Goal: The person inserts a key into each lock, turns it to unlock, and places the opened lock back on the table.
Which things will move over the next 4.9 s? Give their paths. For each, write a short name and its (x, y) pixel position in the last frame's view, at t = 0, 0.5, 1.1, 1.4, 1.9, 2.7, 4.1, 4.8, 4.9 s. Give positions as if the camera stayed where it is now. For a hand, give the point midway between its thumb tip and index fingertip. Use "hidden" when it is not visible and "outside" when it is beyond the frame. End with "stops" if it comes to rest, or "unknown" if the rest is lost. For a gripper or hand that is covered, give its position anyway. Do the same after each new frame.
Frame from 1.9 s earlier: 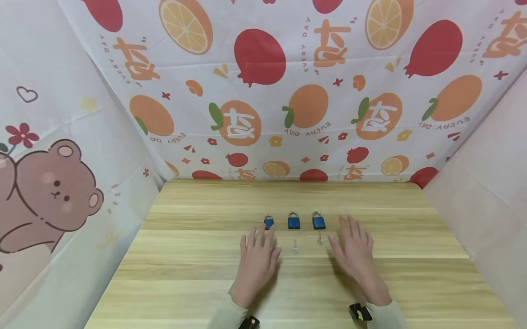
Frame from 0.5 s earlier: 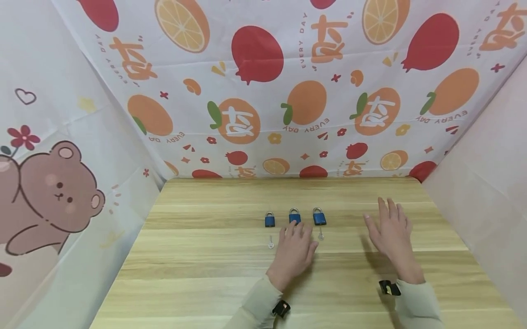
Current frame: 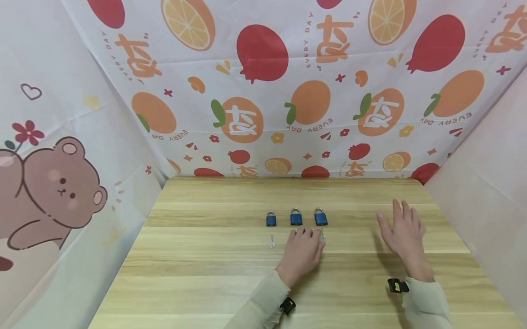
right hand: (376, 207) (377, 211) (373, 212) (374, 213) (373, 214) (373, 216) (374, 217) stops

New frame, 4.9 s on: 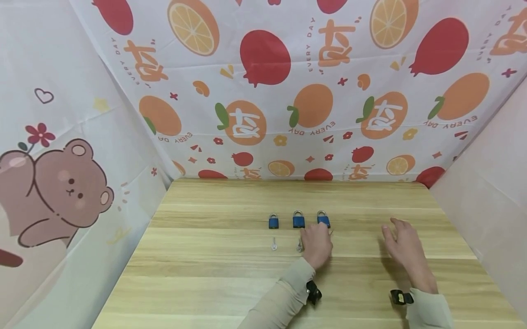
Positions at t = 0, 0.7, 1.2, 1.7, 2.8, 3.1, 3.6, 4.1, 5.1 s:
small silver key: hidden (320, 227) (315, 213) (312, 212) (312, 210) (313, 210) (313, 210) (315, 210) (337, 209)
left hand: (312, 240) (306, 229) (302, 218) (300, 216) (298, 214) (298, 214) (299, 214) (302, 214) (307, 215)
right hand: (375, 223) (362, 215) (346, 211) (331, 211) (302, 212) (300, 213) (299, 212) (303, 211) (325, 208)

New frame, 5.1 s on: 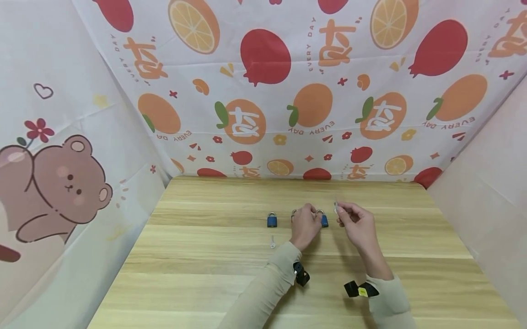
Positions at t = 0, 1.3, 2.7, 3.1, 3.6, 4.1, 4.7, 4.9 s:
blue padlock: (324, 220) (326, 217) (326, 218) (327, 219) (327, 220) (327, 218) (326, 209) (324, 207)
small silver key: (336, 208) (349, 218) stops
left hand: (306, 214) (309, 219) (310, 218) (312, 221) (315, 223) (315, 221) (314, 212) (313, 208)
right hand: (324, 207) (338, 220) stops

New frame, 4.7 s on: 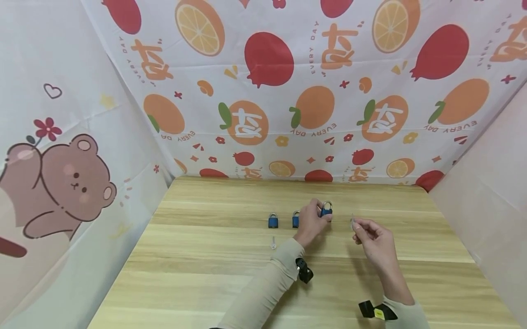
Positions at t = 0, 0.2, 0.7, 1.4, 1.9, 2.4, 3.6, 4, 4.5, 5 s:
blue padlock: (327, 210) (326, 208) (327, 202) stops
small silver key: (352, 222) (352, 222) (349, 224) (344, 224) (338, 223) (336, 220) (332, 218) stops
left hand: (315, 213) (315, 210) (314, 202) stops
right hand: (341, 224) (340, 224) (338, 224) (332, 225) (326, 224) (324, 221) (319, 219) (318, 218) (318, 217) (318, 213)

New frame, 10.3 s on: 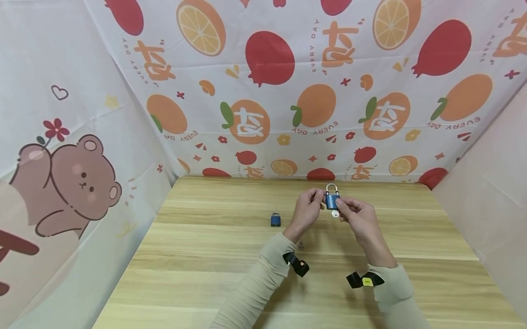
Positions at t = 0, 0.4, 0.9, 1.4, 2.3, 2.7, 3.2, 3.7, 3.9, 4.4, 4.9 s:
blue padlock: (333, 200) (332, 201) (328, 205) (327, 205) (325, 207) (325, 208) (326, 208) (327, 208) (328, 207) (330, 205) (333, 206)
left hand: (312, 193) (318, 190) (320, 191) (317, 190) (316, 191) (317, 191) (318, 192) (317, 192) (316, 191) (316, 197) (319, 210)
right hand: (324, 201) (323, 202) (319, 205) (318, 207) (317, 208) (317, 208) (318, 208) (318, 208) (318, 207) (320, 206) (323, 206)

